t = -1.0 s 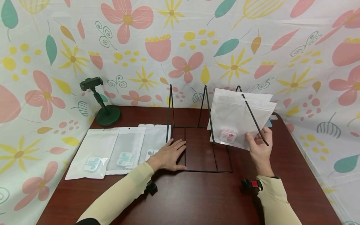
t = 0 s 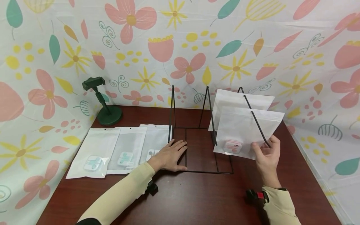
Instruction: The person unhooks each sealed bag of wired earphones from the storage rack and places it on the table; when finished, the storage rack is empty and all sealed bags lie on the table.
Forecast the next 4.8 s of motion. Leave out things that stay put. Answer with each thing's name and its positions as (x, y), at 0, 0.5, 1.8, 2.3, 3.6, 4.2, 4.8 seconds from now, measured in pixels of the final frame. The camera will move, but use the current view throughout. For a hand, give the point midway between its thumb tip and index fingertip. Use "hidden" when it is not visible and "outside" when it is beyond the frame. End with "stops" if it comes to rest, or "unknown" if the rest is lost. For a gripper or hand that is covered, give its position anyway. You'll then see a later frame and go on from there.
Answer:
white sealed bag with pink earphones: (245, 133) (248, 137) (253, 146) (257, 151) (263, 161) (270, 170) (269, 168)
right hand: (265, 139) (268, 143) (275, 154) (278, 160) (284, 171) (290, 176) (291, 173)

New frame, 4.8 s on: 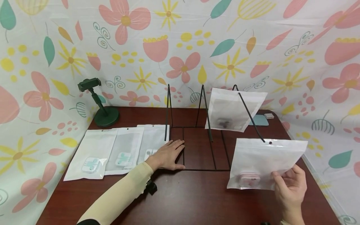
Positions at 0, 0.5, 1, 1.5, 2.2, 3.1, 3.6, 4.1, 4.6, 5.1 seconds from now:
white sealed bag with pink earphones: (264, 164) (257, 163) (253, 157) (251, 154) (248, 153) stops
right hand: (286, 168) (283, 165) (280, 158) (276, 154) (273, 151) (272, 150) (271, 150) (270, 151) stops

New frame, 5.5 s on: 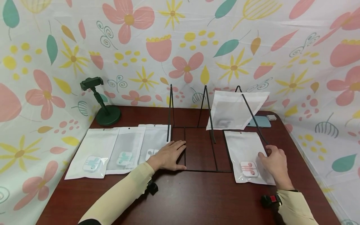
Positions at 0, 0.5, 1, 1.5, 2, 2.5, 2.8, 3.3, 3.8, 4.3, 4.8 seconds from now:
right hand: (270, 151) (264, 139) (260, 132) (260, 127) (259, 121) (255, 117) (254, 116) (254, 115) (254, 115) (257, 118) (260, 120)

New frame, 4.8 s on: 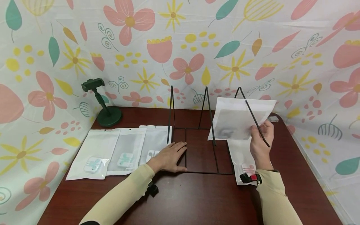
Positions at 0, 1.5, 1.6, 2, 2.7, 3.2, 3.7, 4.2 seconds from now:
white sealed bag with black earphones: (240, 119) (246, 129) (247, 129) (247, 132) (252, 140) (256, 146) (258, 150) (261, 153)
right hand: (261, 122) (269, 132) (269, 133) (271, 136) (276, 144) (280, 148) (284, 154) (287, 157)

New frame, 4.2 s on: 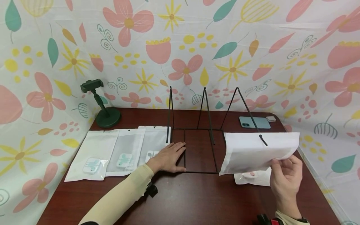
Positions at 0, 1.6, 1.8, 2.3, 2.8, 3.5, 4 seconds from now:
white sealed bag with black earphones: (258, 152) (289, 164) (297, 164) (308, 162) (313, 162) (312, 162) (306, 162)
right hand: (284, 156) (317, 167) (324, 168) (332, 167) (341, 168) (344, 169) (339, 167)

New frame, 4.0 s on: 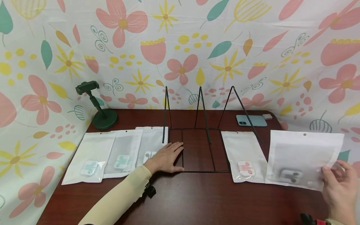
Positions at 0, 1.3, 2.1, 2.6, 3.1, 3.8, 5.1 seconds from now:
white sealed bag with black earphones: (302, 159) (283, 156) (281, 162) (280, 163) (279, 164) (283, 165) (301, 171)
right hand: (334, 163) (308, 153) (308, 159) (306, 162) (306, 164) (312, 166) (338, 175)

